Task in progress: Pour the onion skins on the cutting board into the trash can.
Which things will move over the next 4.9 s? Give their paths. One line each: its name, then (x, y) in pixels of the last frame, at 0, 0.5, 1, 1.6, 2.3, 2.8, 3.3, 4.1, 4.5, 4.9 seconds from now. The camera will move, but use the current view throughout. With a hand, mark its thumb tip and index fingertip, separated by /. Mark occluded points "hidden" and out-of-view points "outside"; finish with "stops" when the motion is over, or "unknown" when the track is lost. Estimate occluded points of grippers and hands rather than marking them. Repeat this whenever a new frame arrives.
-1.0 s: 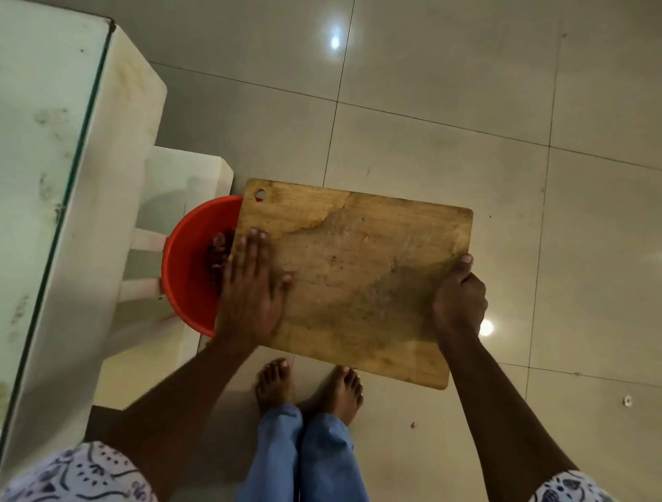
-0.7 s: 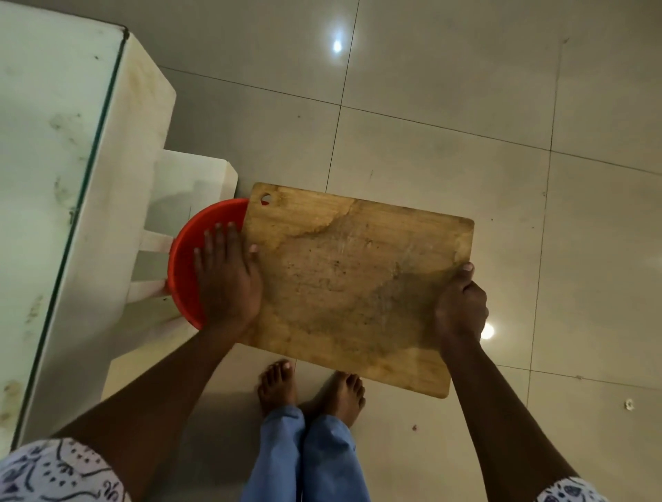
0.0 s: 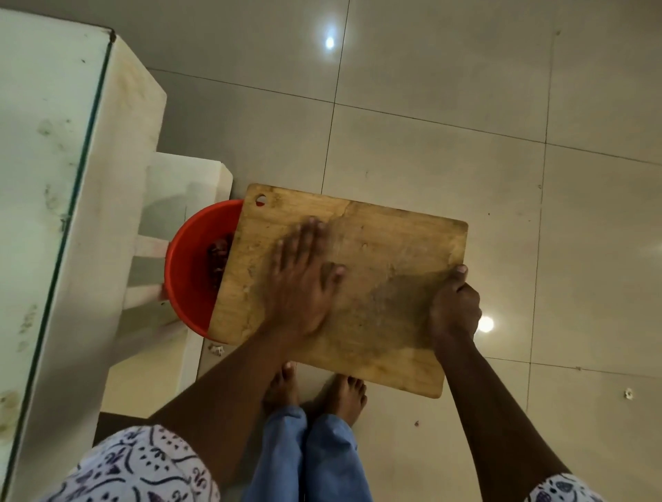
wooden cutting board: (343, 288) (351, 285) (359, 238) hidden hidden hidden hidden hidden hidden hidden
left hand: (341, 265)/(318, 225) (221, 235)/(241, 273) (121, 171)/(130, 188) unknown
right hand: (466, 266)/(447, 281) (480, 258)/(457, 275) (581, 188)/(527, 223) unknown

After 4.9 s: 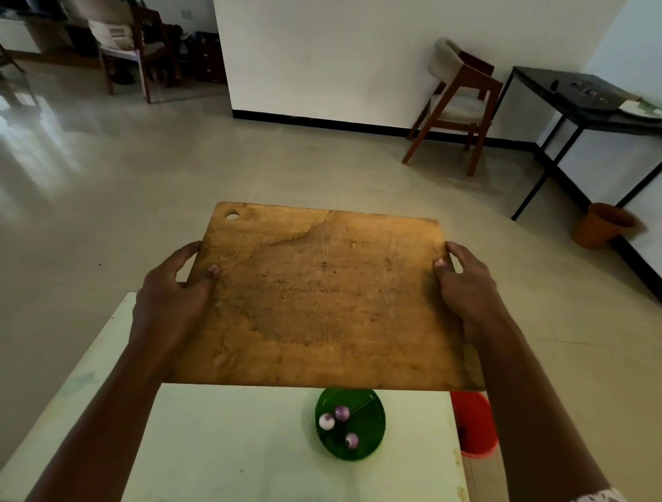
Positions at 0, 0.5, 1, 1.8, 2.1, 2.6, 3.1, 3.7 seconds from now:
wooden cutting board: (326, 296) (258, 308) (252, 360) (248, 396) stops
green plate with peeled onions: (350, 422) (350, 422) (350, 422) (350, 422) (350, 422) (350, 422) (349, 417) (350, 389)
left hand: (221, 256)/(201, 235) (178, 273)/(171, 263) (198, 340)/(193, 333) (203, 378)/(191, 374) (205, 377)/(192, 374) (277, 383)/(281, 382) (323, 390)/(321, 403) (324, 366)/(323, 381)
right hand: (439, 253)/(450, 235) (349, 289)/(359, 290) (312, 355)/(324, 350) (294, 389)/(310, 383) (291, 390)/(308, 386) (347, 395)/(366, 396) (361, 403)/(378, 411) (362, 379)/(379, 385)

